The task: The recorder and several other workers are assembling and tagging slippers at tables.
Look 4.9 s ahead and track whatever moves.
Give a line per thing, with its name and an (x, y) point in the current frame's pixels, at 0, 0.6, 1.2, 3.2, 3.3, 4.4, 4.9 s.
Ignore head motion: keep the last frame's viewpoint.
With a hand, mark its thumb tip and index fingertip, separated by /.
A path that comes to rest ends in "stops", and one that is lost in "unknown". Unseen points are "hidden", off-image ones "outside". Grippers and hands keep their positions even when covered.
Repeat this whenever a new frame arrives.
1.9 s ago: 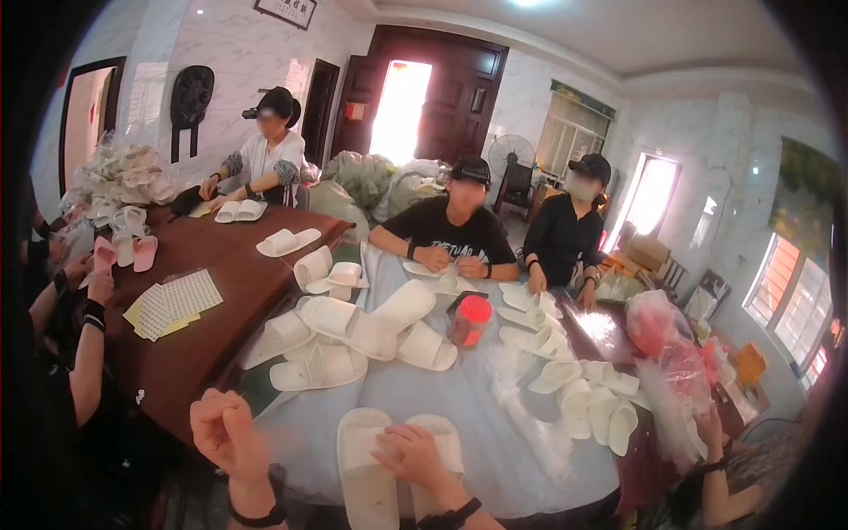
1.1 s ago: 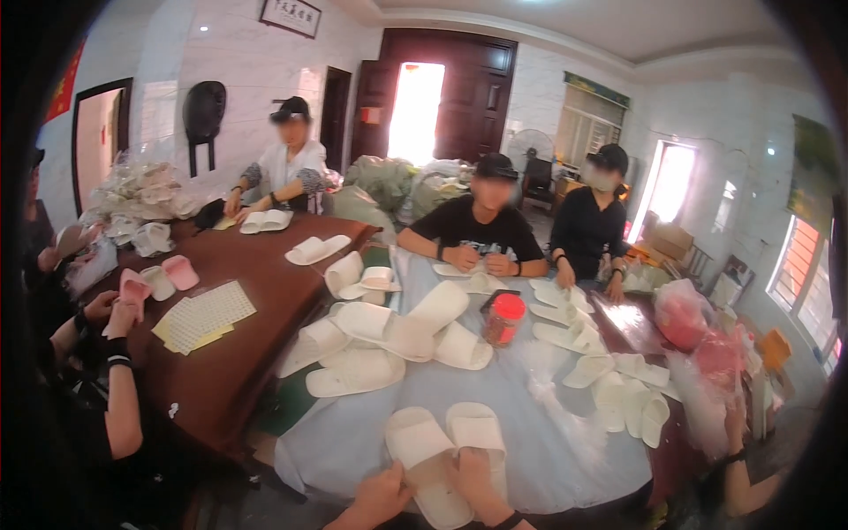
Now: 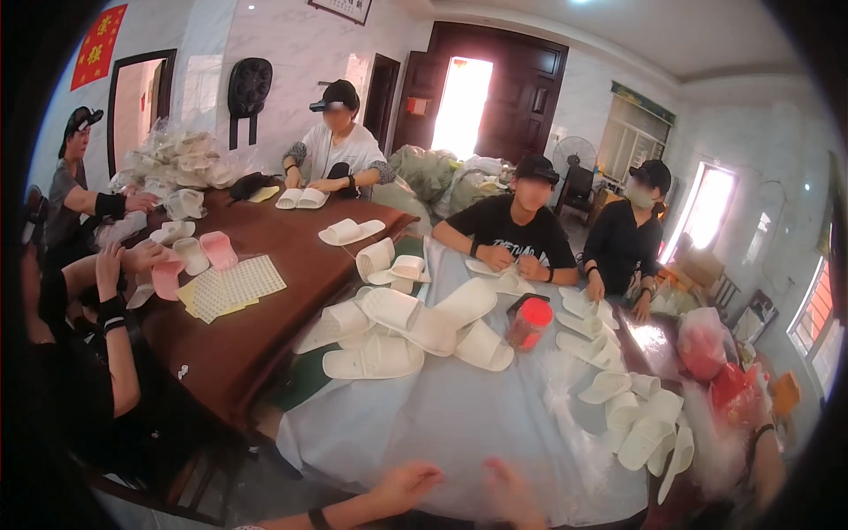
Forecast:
white slipper: (408, 319) (408, 319) (408, 319) (408, 319) (408, 319) (440, 445) (454, 475)
left hand: (433, 478)/(434, 473) (434, 473)/(435, 474) (414, 508)/(420, 517) (443, 367)/(433, 346) (432, 355)/(422, 332) (426, 431)/(402, 388) (446, 463)/(440, 424)
right hand: (494, 479)/(499, 461) (421, 487)/(417, 477) (497, 456)/(490, 463) (542, 453)/(522, 477) (532, 454)/(517, 473) (478, 462)/(478, 449) (480, 471)/(477, 461)

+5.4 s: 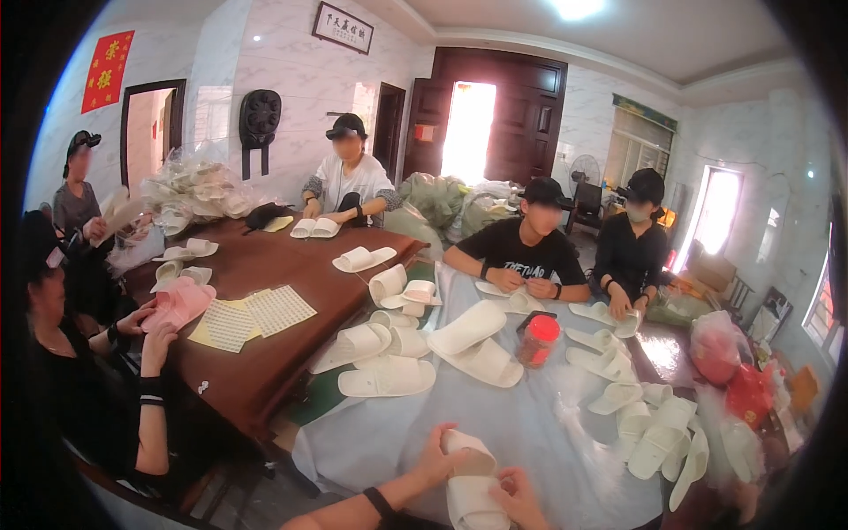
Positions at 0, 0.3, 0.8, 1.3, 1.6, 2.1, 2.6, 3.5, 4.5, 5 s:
white slipper: (472, 480) (455, 420) (495, 433) (495, 433) (495, 433) (483, 430) (495, 463) (485, 465) stops
white slipper: hidden (468, 497) (469, 473) (469, 473) (469, 473) (468, 474) (452, 476) (432, 469) stops
left hand: (465, 452)/(452, 426) (451, 429)/(423, 407) (287, 361)/(315, 345) (246, 387)/(270, 366) (375, 425)/(376, 402) (457, 516)/(465, 500) (457, 472)/(451, 444) (389, 491)/(392, 498) (454, 438)/(450, 424) (450, 440)/(446, 443)
right hand: (493, 488)/(498, 478) (486, 502)/(494, 495) (620, 460)/(608, 448) (646, 461)/(640, 432) (566, 434)/(559, 424) (482, 454)/(485, 444) (477, 466)/(485, 471) (562, 462)/(553, 467) (457, 486)/(449, 493) (439, 466)/(436, 473)

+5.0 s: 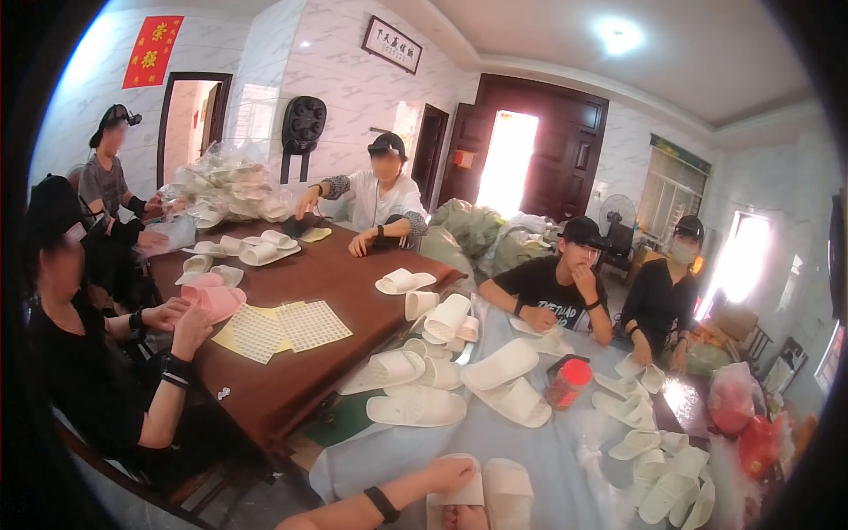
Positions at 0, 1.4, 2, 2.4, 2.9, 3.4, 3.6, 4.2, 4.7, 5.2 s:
white slipper: (509, 496) (508, 498) (515, 507) (514, 514) (518, 506) (511, 488) (508, 490) (513, 499) (514, 511) (511, 519)
left hand: (472, 472)/(467, 474) (496, 463)/(493, 461) (502, 466)/(498, 467) (507, 476)/(506, 478) (509, 480)/(512, 484) (514, 482)/(514, 484) (517, 484)/(516, 485) (519, 485)/(518, 489) (506, 466)/(509, 463) (490, 515)/(492, 509)
right hand: (458, 497)/(455, 503) (510, 504)/(497, 504) (510, 512)/(504, 526) (510, 515)/(501, 515) (509, 453)/(507, 436) (489, 422)/(489, 405) (486, 427)/(486, 411) (486, 441)/(486, 426) (514, 500)/(518, 487) (503, 522)/(501, 513)

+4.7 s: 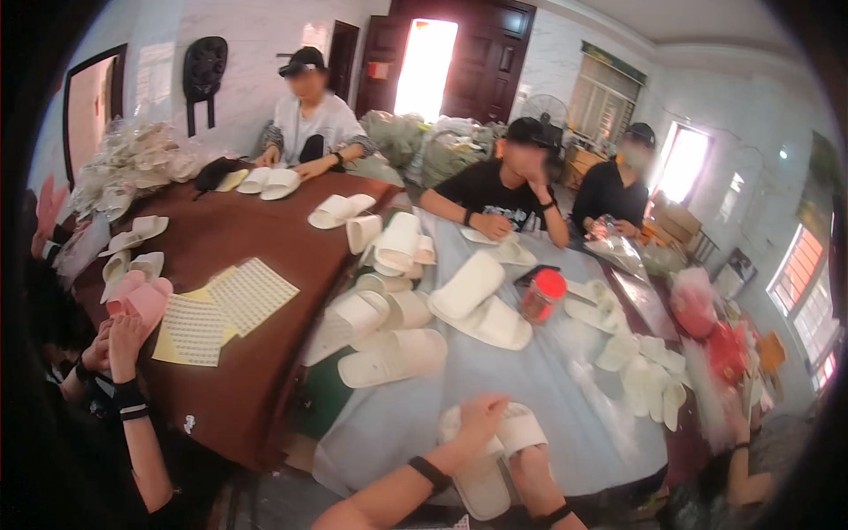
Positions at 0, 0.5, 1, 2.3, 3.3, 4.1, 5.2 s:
white slipper: (526, 448) (523, 454) (517, 449) (498, 433) (505, 446) (501, 429) (508, 460)
white slipper: (474, 464) (471, 465) (466, 457) (455, 435) (459, 445) (455, 428) (460, 459)
left hand: (506, 402)/(507, 398) (506, 458)/(505, 451) (487, 404)/(489, 399) (492, 415)/(491, 412) (495, 421)/(490, 416) (500, 420)/(491, 418) (488, 425)/(490, 421)
right hand: (520, 434)/(519, 419) (516, 458)/(511, 450) (596, 432)/(579, 421) (508, 412)/(501, 412) stops

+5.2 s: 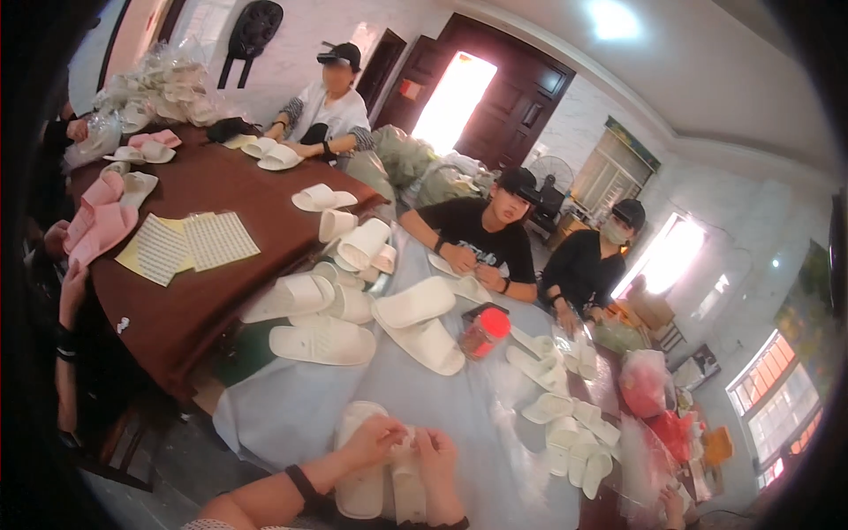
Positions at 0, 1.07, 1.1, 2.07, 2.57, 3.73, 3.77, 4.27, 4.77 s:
white slipper: (412, 480) (426, 479) (425, 477) (423, 484) (439, 479) (430, 481) stops
white slipper: (362, 461) (369, 462) stops

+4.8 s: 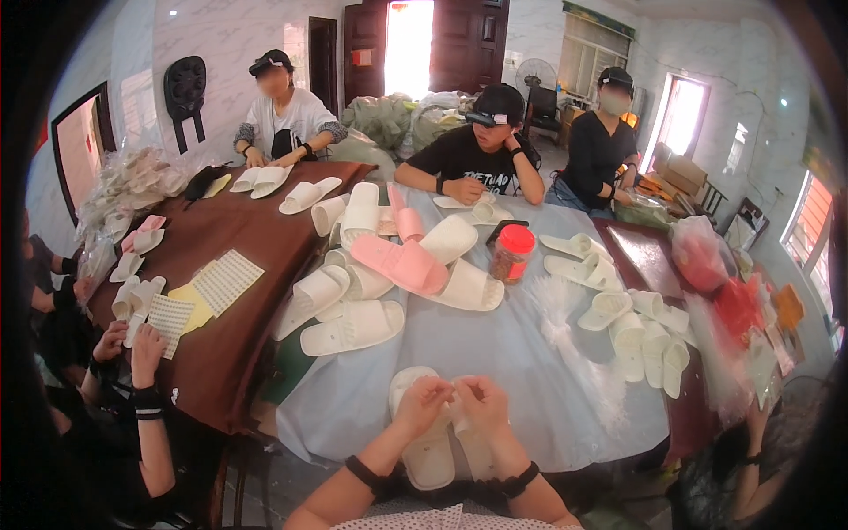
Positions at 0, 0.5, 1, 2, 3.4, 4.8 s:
white slipper: (474, 435) (474, 433) (475, 434) (485, 422) (664, 370) (664, 370)
white slipper: (421, 429) (421, 429) (421, 430) (426, 430) (634, 355) (634, 355)
left hand: (449, 393)/(450, 391) (448, 393)/(448, 388) (448, 391)/(448, 390) (404, 453)/(390, 431) (449, 436)/(462, 441) (353, 323)/(353, 310)
right hand: (463, 384)/(462, 384) (461, 385)/(459, 385) (464, 385)/(461, 384) (444, 437)/(460, 430) (495, 434)/(490, 413) (499, 420)/(484, 429)

